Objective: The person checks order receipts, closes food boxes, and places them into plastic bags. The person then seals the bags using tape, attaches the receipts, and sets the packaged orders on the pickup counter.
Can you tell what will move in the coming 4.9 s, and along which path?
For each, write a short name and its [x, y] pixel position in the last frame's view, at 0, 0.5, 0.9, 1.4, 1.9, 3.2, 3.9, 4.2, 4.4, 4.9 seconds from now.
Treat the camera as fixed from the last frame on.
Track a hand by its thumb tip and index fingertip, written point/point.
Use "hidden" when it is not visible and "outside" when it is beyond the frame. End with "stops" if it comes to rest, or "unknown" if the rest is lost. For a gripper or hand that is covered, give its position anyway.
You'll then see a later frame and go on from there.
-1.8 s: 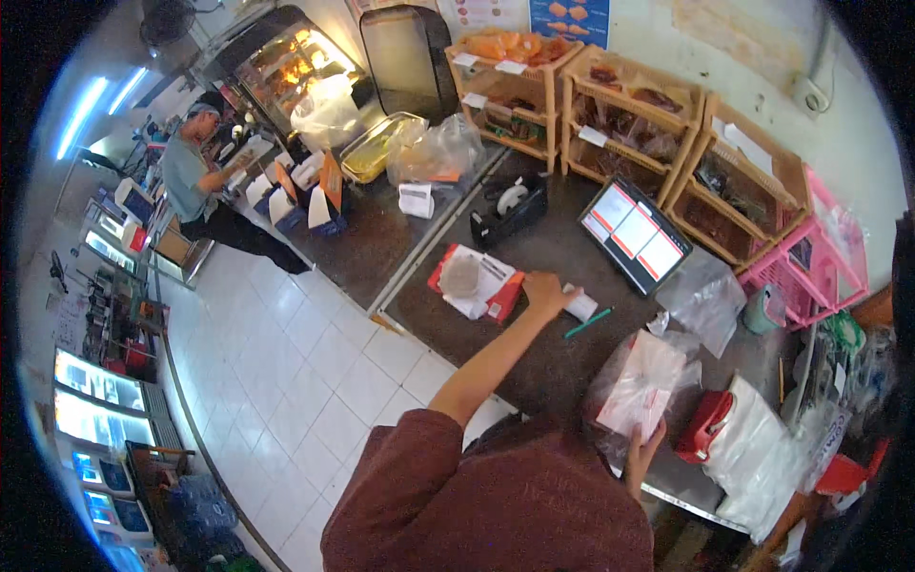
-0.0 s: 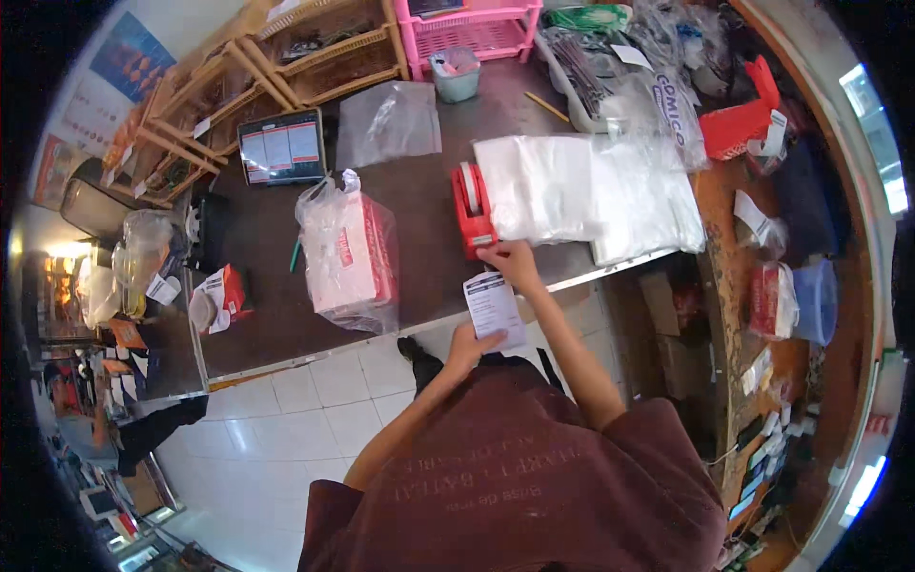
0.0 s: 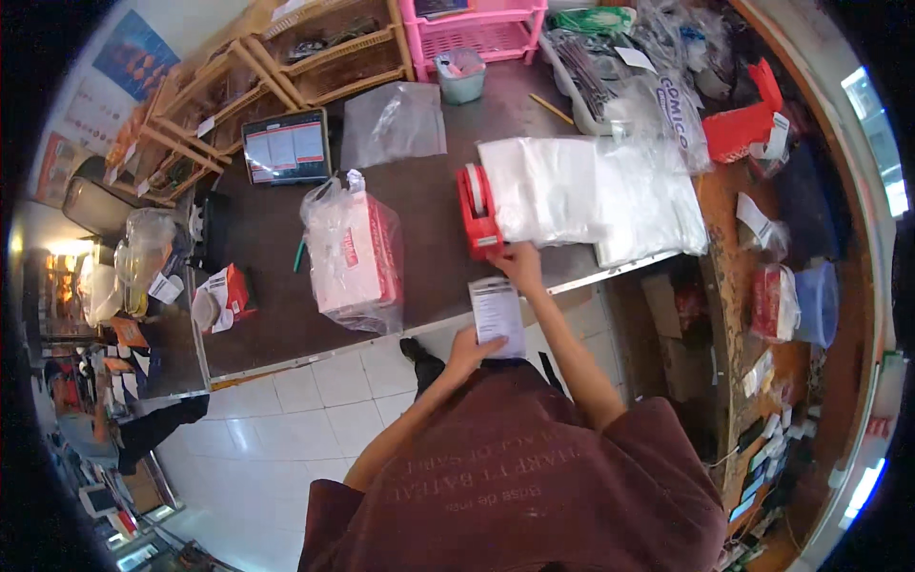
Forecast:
bagged pink-and-white food box: [352, 255] [352, 255] [352, 255] [352, 255] [359, 255] [739, 203] [733, 215] stops
white order receipt: [497, 315] [331, 298] [322, 285] [322, 285] [344, 284] [723, 195] [724, 192] [724, 192] hidden hidden
left hand: [496, 339]/[495, 331] [297, 296]/[289, 299] [420, 268]/[434, 278] [490, 264]/[489, 267] [319, 254]/[296, 241] [492, 260]/[495, 241] [402, 302]/[404, 285] [327, 309]/[331, 296] [312, 317]/[316, 305] [364, 226]/[371, 207]
right hand: [492, 263]/[498, 265] [407, 266]/[415, 264] [497, 213]/[510, 225] [514, 351]/[518, 359] [388, 317]/[403, 339] [733, 188]/[739, 186] [571, 188]/[565, 191] [481, 149]/[482, 144] [414, 153]/[414, 146] [408, 111]/[417, 112]

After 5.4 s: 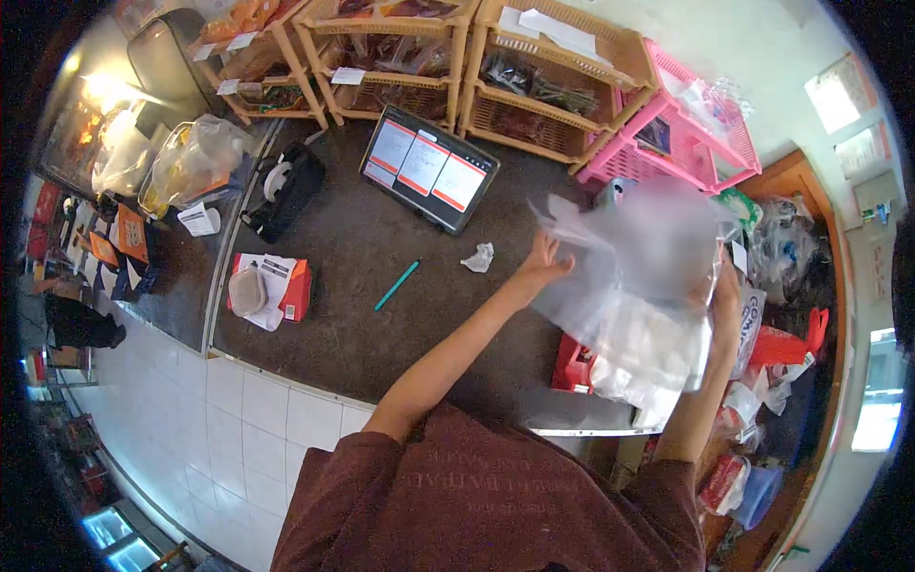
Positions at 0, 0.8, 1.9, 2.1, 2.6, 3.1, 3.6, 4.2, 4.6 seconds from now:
small lidded plastic container: [246, 290] [246, 290] [246, 290] [246, 290] [246, 290] [246, 290] [255, 291] [367, 233] [367, 228]
long white order receipt: [272, 289] [272, 289] [272, 289] [272, 289] [272, 289] [272, 289] [285, 291] [355, 242] [344, 243]
clear plastic bag: [636, 293] [696, 310] [478, 348] [466, 342] [387, 341] [412, 374] [419, 376] [417, 372] [389, 351]
stack of clear plastic bags: [572, 272] [545, 278] [525, 257] stops
left hand: [573, 258]/[551, 224] [522, 237]/[511, 219] [421, 357]/[426, 362] [422, 351]/[429, 357] [344, 329]/[327, 343] [368, 361]/[366, 331] [381, 370]/[364, 337] [379, 379]/[371, 366] [358, 360]/[363, 357]
right hand: [719, 246]/[698, 243] [755, 301]/[735, 294] [571, 280]/[584, 269] [436, 362]/[448, 347] [466, 360]/[463, 365] [457, 360]/[472, 350] [280, 313]/[247, 278] [370, 253]/[368, 203] [284, 298]/[257, 243]

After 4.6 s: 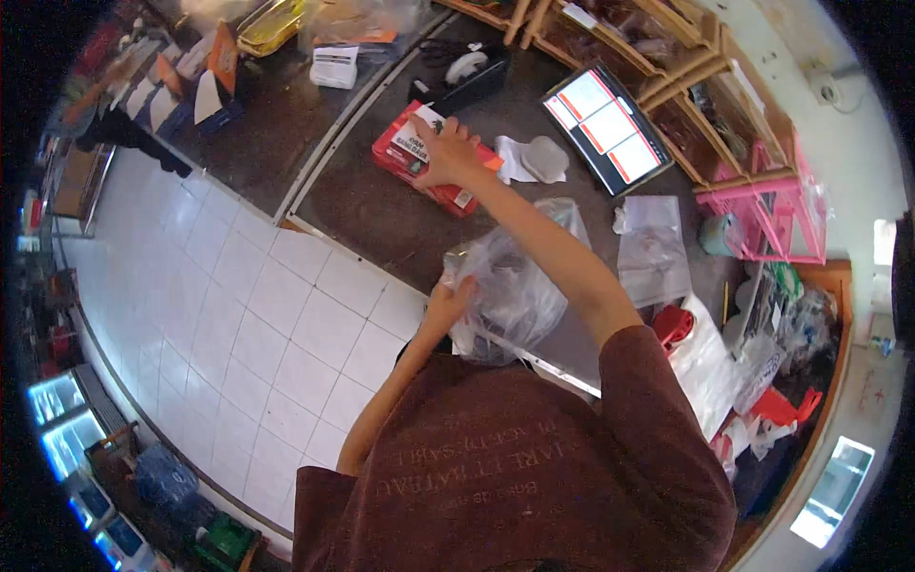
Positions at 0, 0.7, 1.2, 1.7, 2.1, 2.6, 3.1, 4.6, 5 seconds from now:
red food box: [433, 160] [555, 282] [578, 300] [553, 285] [544, 290] [531, 275] [538, 280] stops
small lidded plastic container: [543, 157] [543, 157] [543, 157] [543, 157] [544, 161] [563, 311] [557, 290] stops
clear plastic bag: [512, 283] [559, 299] [614, 311] [581, 294] [582, 311] [593, 287] [612, 295] [629, 293] [629, 299]
printed plastic cutlery bag: [761, 371] [761, 371] [761, 371] [761, 371] [761, 371] [761, 371] [761, 371] [763, 359] [763, 351]
left hand: [476, 282]/[477, 280] [507, 285]/[515, 260] [591, 331]/[614, 295] [522, 271]/[530, 235] [545, 361]/[558, 331] [526, 296]/[534, 267] [534, 290]/[532, 255] [586, 318]/[577, 285] [582, 327]/[570, 291]
right hand: [422, 189]/[416, 119] [571, 343]/[577, 261] [593, 344]/[595, 281] [606, 347]/[604, 310] [526, 182]/[528, 136] [576, 341]/[540, 283] [719, 325]/[707, 314] [771, 346]/[770, 355] [790, 344]/[787, 344]

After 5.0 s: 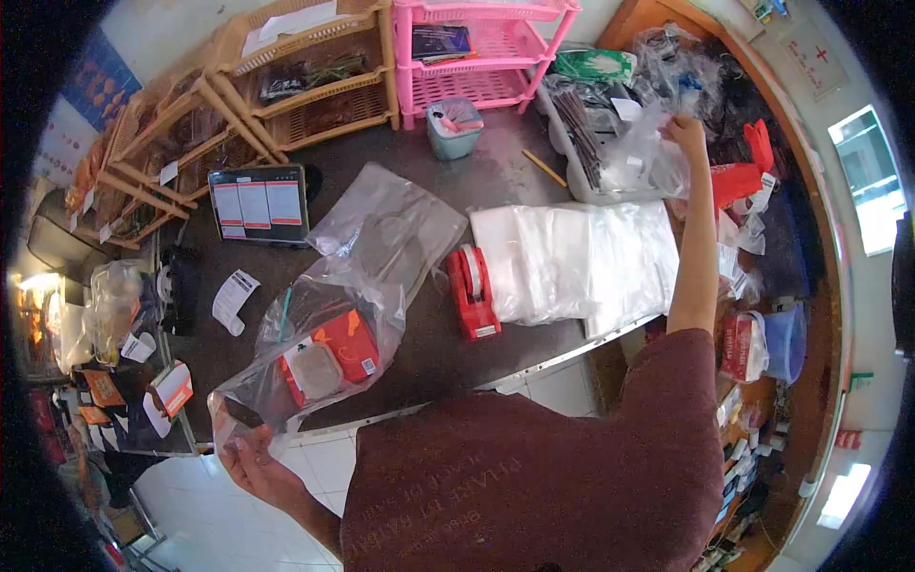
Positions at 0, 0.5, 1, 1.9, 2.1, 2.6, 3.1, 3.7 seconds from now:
red food box: [329, 357] [329, 357] [346, 348] [389, 328] [381, 323] [379, 332] [377, 333] [416, 309]
clear plastic bag: [315, 350] [309, 353] [297, 385] [320, 345] [351, 340] [325, 373] [345, 370] [361, 307]
printed plastic cutlery bag: [650, 154] [675, 132] [625, 171] [625, 171] [625, 171] [625, 171] [625, 171] hidden
left hand: [235, 442]/[221, 422] [241, 438]/[225, 416] [242, 432]/[235, 403] [323, 357]/[315, 336] [338, 342]/[331, 324] [370, 371]/[327, 347] [373, 350]/[335, 317] [365, 323]/[359, 310]
right hand: [666, 118]/[665, 121] [699, 70]/[698, 74] [358, 386]/[358, 371] [362, 373]/[297, 284] [387, 338]/[374, 278] [320, 399]/[311, 370] [345, 352]/[340, 340] [447, 114]/[452, 112]

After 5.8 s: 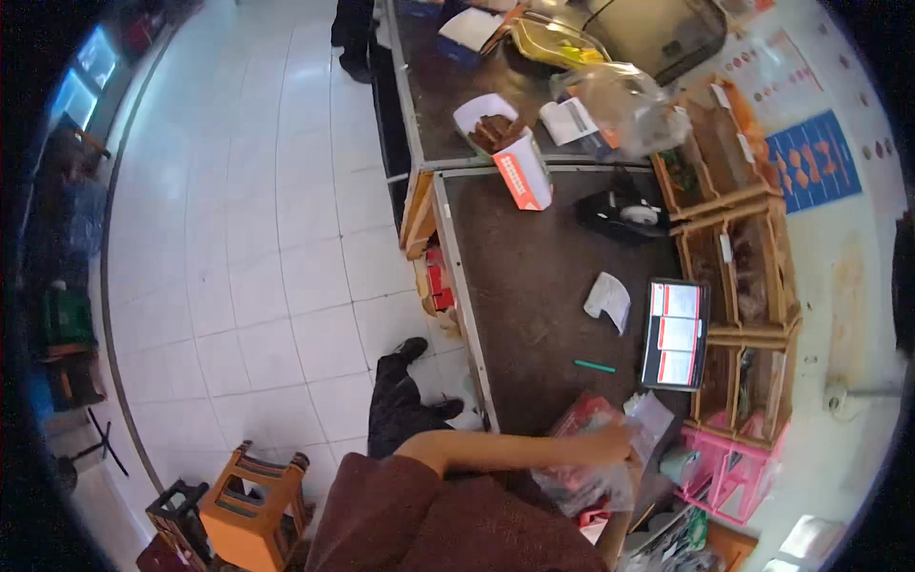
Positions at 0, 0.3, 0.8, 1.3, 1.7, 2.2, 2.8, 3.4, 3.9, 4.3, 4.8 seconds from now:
clear plastic bag: [590, 458] [599, 464] [611, 455] [616, 451] [615, 453] [600, 440] stops
left hand: [621, 454]/[625, 449] [627, 463]/[628, 462] [632, 467]/[633, 461] [624, 468]/[628, 462] [623, 473]/[628, 468] [603, 438]/[614, 425] [587, 455]/[589, 445] [584, 443]/[581, 436] [591, 451]/[588, 440] [587, 446]/[594, 440] [606, 292]/[623, 270]
right hand: [635, 456]/[627, 449] [643, 475]/[635, 468] [630, 469]/[623, 461] [633, 481]/[631, 473] [636, 481]/[633, 472] [596, 461]/[602, 455] [593, 447]/[597, 446] [584, 445]/[588, 441] [586, 444]/[586, 442] [577, 460]/[578, 462] [595, 484]/[592, 482]

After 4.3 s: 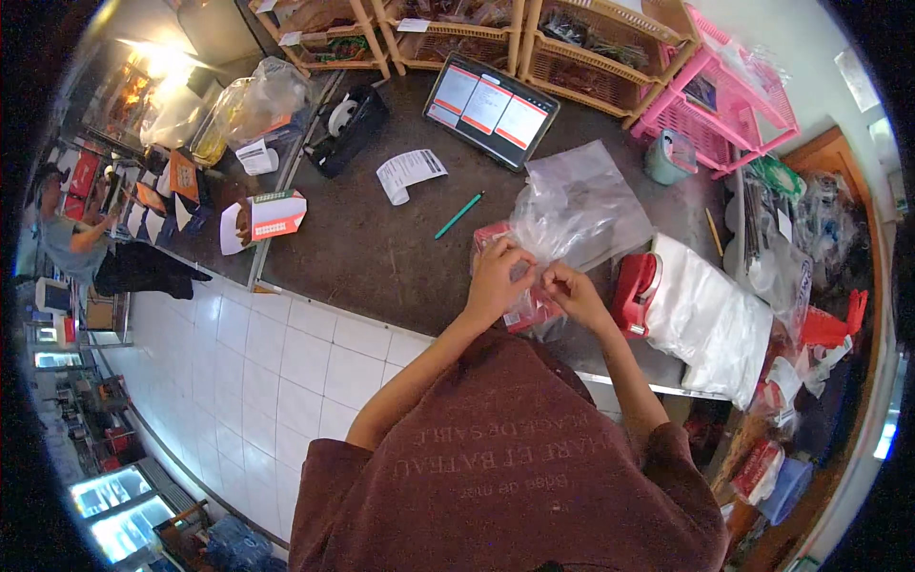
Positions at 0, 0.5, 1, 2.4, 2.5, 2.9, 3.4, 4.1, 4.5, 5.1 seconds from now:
long white order receipt: [409, 173] [414, 179] [434, 171] [344, 242] [344, 243] [373, 221] [593, 368] [585, 401] [530, 345] [513, 307]
left hand: [531, 272]/[529, 262] [421, 165]/[409, 140] [438, 165]/[442, 157] [314, 198]/[322, 192] [315, 200]/[323, 193] [347, 186]/[349, 163] [600, 334]/[603, 323] [595, 400]/[595, 391] [494, 362]/[492, 359] [583, 327]/[580, 343]
right hand: [546, 289]/[549, 288] [579, 289]/[577, 290] [455, 207]/[468, 183] [519, 186]/[524, 144] [518, 184]/[522, 145] [539, 166]/[549, 133] [629, 300]/[626, 319] [625, 357]/[628, 355] [608, 318]/[609, 319] [644, 301]/[635, 315]

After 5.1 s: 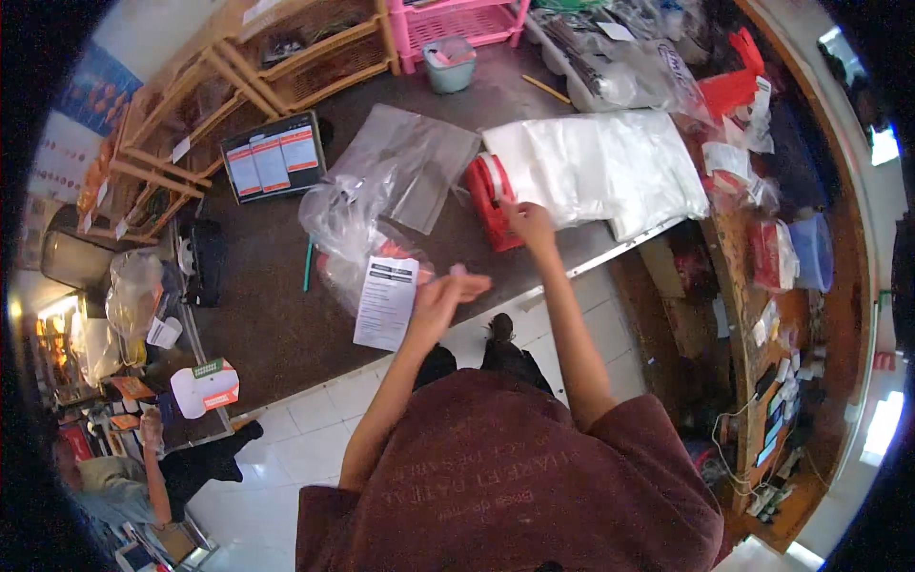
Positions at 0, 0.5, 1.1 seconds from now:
left hand: [454, 271]/[473, 283] [489, 258]/[483, 257] [318, 265]/[289, 252]
right hand: [513, 200]/[520, 216] [527, 327]/[536, 337] [462, 306]/[471, 320]

